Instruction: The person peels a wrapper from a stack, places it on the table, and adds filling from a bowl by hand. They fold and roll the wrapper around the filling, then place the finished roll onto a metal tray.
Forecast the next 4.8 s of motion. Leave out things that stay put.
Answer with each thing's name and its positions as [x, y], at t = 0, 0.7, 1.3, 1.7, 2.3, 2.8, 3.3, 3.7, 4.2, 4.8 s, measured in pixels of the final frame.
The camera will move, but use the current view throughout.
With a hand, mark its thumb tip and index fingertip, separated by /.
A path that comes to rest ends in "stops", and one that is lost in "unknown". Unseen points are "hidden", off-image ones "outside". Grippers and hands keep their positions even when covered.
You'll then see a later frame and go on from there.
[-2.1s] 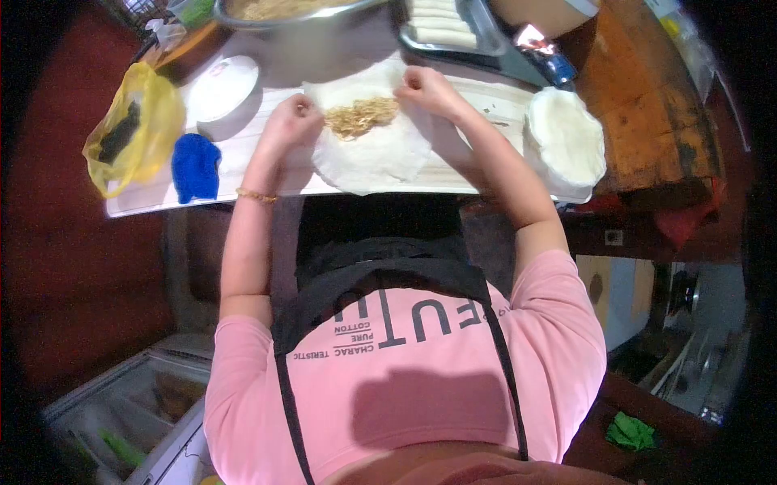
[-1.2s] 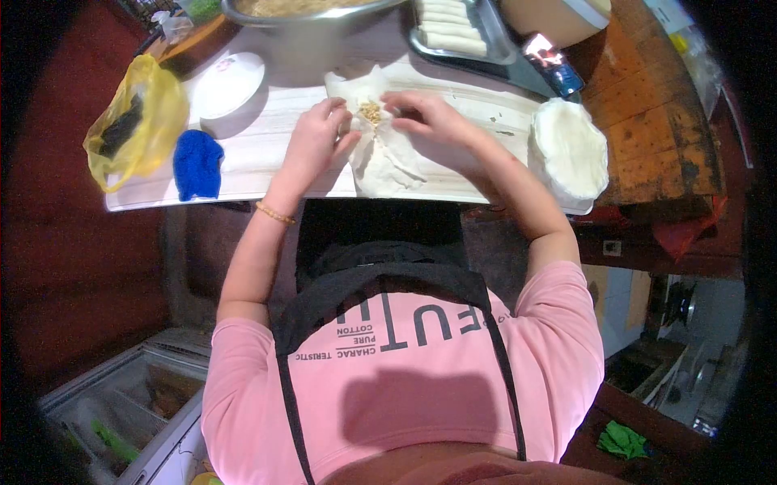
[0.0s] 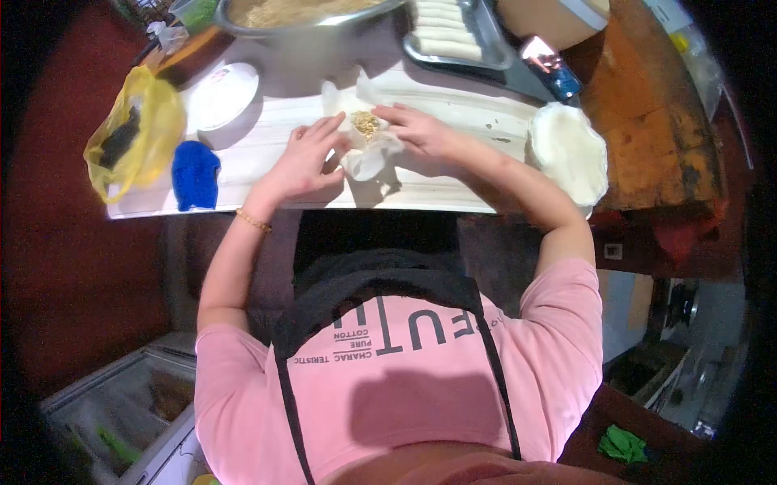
spring roll wrapper with filling: [365, 131] [362, 121] [357, 124] [352, 122] [353, 118] [353, 112] [356, 112] [364, 108] [351, 108] [357, 102]
left hand: [335, 162]/[342, 140] [337, 144]/[349, 120] [337, 112]/[334, 84] [339, 115]/[332, 101] [361, 162]/[349, 100] [354, 121]/[355, 114] [349, 102]/[340, 113] [354, 112]/[360, 96] [364, 133]/[357, 110] [359, 131]/[357, 111]
right hand: [393, 146]/[378, 132] [378, 133]/[374, 122] [361, 107]/[363, 83] [359, 126]/[357, 106] [378, 150]/[366, 138] [369, 126]/[373, 110] [355, 100]/[360, 96] [358, 102]/[361, 99] [356, 101]/[363, 95] [376, 123]/[365, 105]

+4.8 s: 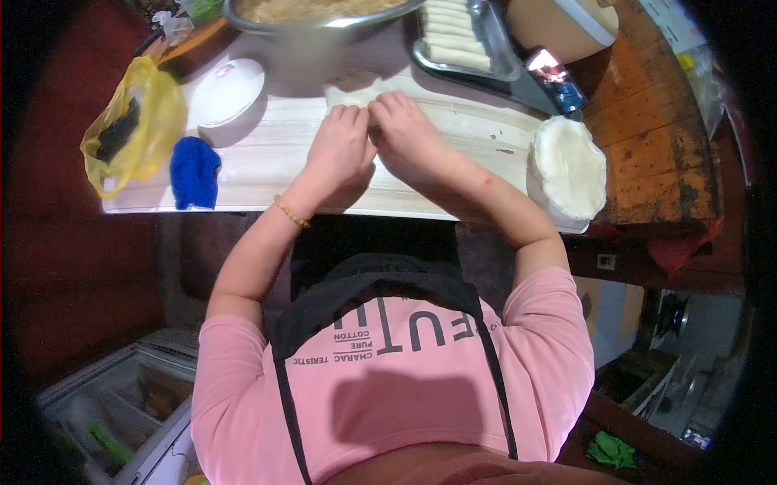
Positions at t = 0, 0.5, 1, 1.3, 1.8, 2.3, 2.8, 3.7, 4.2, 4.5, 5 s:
spring roll wrapper with filling: [365, 107] [363, 109] [359, 108] [358, 103] [359, 100] [353, 88] [342, 86] [216, 76] [218, 85] [220, 76] [368, 118]
left hand: [367, 136]/[366, 116] [351, 119]/[355, 113] [351, 113]/[348, 99] [349, 107]/[346, 100] [340, 103]/[337, 104] [347, 103]/[339, 90] [289, 149]/[270, 111] [278, 159]/[264, 137] [278, 160]/[265, 137] [279, 159]/[267, 137] [324, 145]/[331, 123]
right hand: [384, 129]/[374, 111] [377, 114]/[371, 103] [377, 106]/[381, 94] [376, 100]/[372, 92] [374, 91]/[369, 85] [363, 102]/[361, 80] [346, 94]/[358, 82] [212, 85]/[230, 69] [214, 92]/[217, 74] [219, 81]/[233, 66] [379, 124]/[387, 117]

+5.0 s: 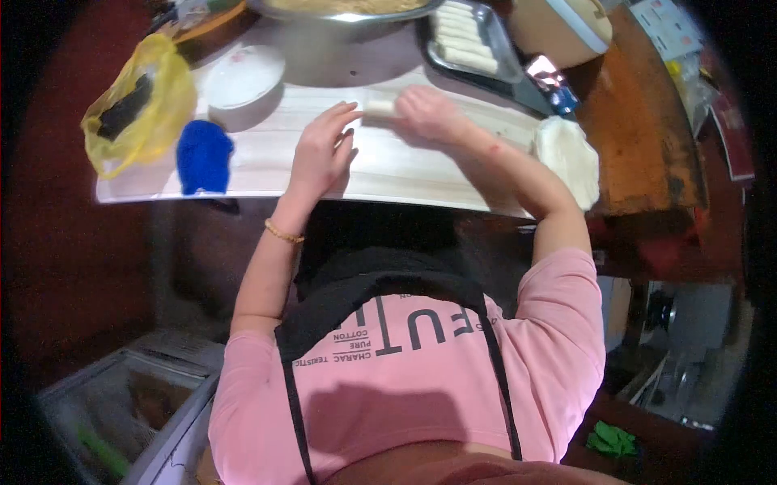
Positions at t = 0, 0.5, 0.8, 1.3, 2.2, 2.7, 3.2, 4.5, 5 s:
spring roll wrapper with filling: [388, 109] [398, 150] [402, 143] [402, 137] stops
left hand: [350, 130]/[360, 109] [387, 154]/[397, 138] [392, 145]/[399, 126] [396, 128]/[395, 111] stops
right hand: [399, 116]/[408, 109] [402, 172]/[408, 149] [403, 163]/[414, 127] [397, 159]/[414, 113] [396, 162]/[415, 114] [397, 162]/[415, 114] [396, 163]/[415, 114] [396, 162]/[414, 115] [407, 146]/[412, 110]

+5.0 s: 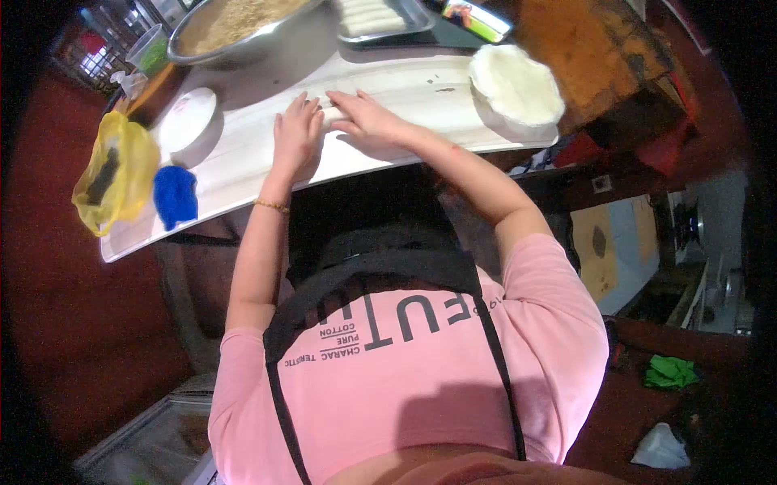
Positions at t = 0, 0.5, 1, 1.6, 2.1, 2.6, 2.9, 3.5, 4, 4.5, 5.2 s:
spring roll wrapper with filling: [328, 115] [328, 115] [325, 119] [307, 115] [318, 95] outside outside stops
left hand: [317, 112]/[315, 98] [318, 104]/[316, 102] [311, 111]/[314, 108] [299, 114]/[295, 87] [293, 58]/[286, 40] [309, 69]/[307, 52] [308, 70]/[305, 53] [313, 72]/[311, 56] stops
right hand: [333, 123]/[329, 91] [336, 113]/[331, 100] [337, 113]/[334, 107] [327, 121]/[320, 109] [328, 91]/[320, 86] outside [368, 3]/outside [360, 11]/[355, 9] [485, 11]/outside [496, 30]/[500, 15] [484, 13]/[515, 9]

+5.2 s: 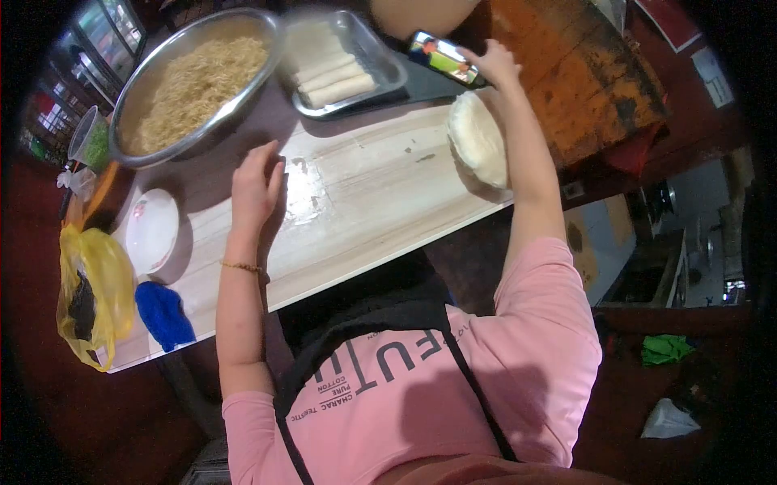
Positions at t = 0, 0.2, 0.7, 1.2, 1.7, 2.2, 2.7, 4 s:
thin round white wrapper: hidden hidden [527, 153] [520, 162] [539, 207] [411, 211] [302, 249] [302, 249]
thin round white wrapper: hidden hidden hidden hidden hidden [499, 138] [503, 137] [562, 83]
left hand: [281, 162]/[277, 142] [283, 161]/[279, 142] [295, 161]/[293, 142] [373, 174]/[376, 157] [420, 191]/[421, 162] [363, 171]/[355, 159] [419, 169]/[417, 151] [474, 191]/[489, 155]
right hand: [458, 53]/[489, 42] [479, 97]/[495, 83] [480, 161]/[486, 145] [493, 146]/[496, 146] [492, 141]/[496, 145] [485, 136]/[490, 128] [474, 168]/[481, 152] [578, 47]/[579, 41]

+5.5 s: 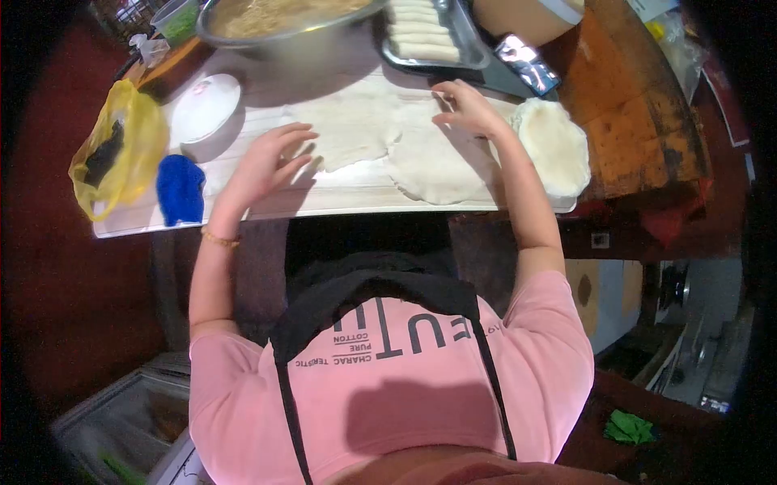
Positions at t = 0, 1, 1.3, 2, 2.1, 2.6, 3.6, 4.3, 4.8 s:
thin round white wrapper: [442, 152] [435, 99] [373, 109] [343, 152] stops
left hand: [306, 155]/[315, 130] [477, 32]/[469, 31] [334, 64]/[329, 65] [304, 173]/[278, 140] [303, 170]/[277, 136] [304, 152]/[276, 129] [308, 82]/[306, 86] stops
right hand: [438, 115]/[435, 91] [476, 117]/[437, 109] [417, 91]/[407, 86] [391, 150]/[391, 122] [392, 149]/[392, 121] [405, 108]/[414, 74] [326, 9]/[315, 1] [306, 26]/[296, 23] [304, 21]/[299, 17]

